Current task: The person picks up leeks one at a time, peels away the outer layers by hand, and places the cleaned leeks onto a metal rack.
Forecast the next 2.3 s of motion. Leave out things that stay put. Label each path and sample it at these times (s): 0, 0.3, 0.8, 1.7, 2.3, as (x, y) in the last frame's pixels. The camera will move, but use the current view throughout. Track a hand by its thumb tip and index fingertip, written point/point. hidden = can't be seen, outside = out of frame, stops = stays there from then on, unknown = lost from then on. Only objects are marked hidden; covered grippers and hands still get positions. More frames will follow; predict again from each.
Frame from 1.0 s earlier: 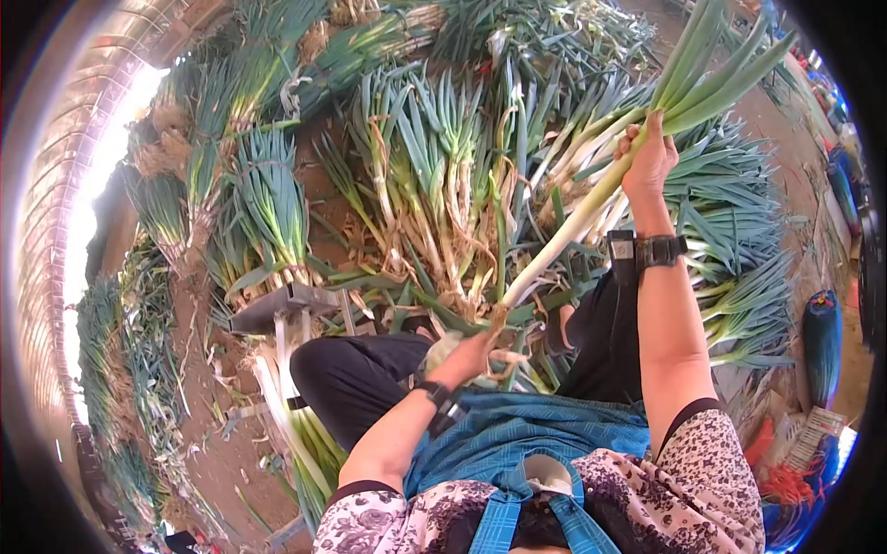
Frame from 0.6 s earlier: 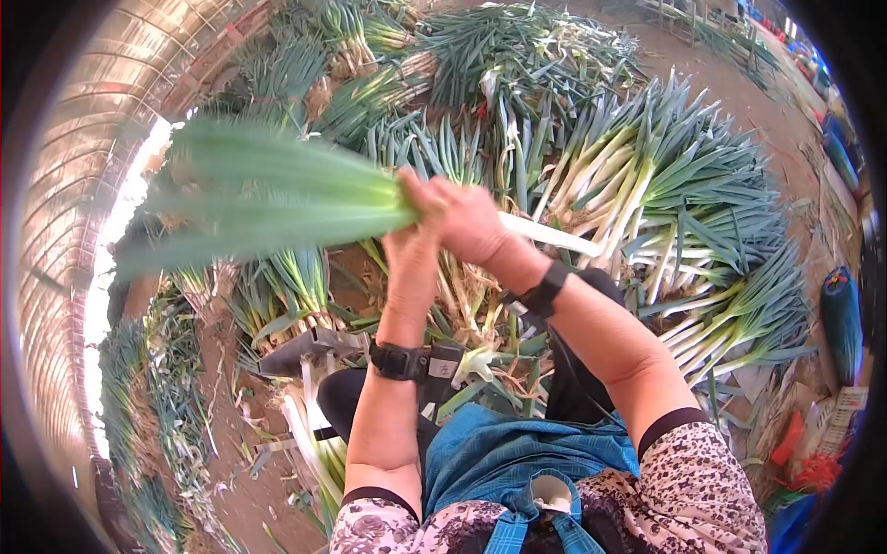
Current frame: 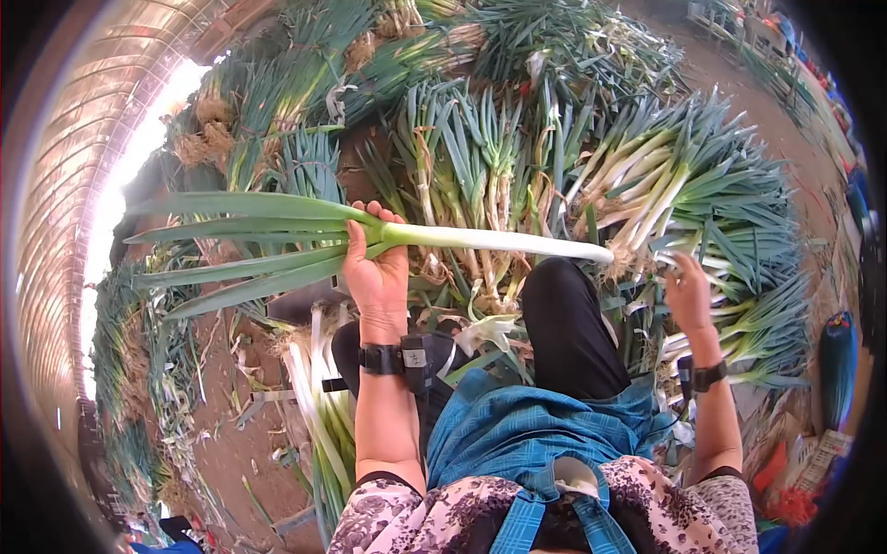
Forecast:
long leek with white stalk and green leaves: (392, 234) (406, 257) (426, 274) (760, 324) (749, 331)
left hand: (349, 222)/(360, 206) (352, 247)/(375, 220) (372, 271)/(391, 240) (653, 284)/(651, 261) (499, 284)/(500, 283)
right hand: (665, 274)/(672, 258) (559, 294)/(559, 274) (573, 295)/(579, 290) (651, 371)/(650, 375) (696, 333)/(693, 341)

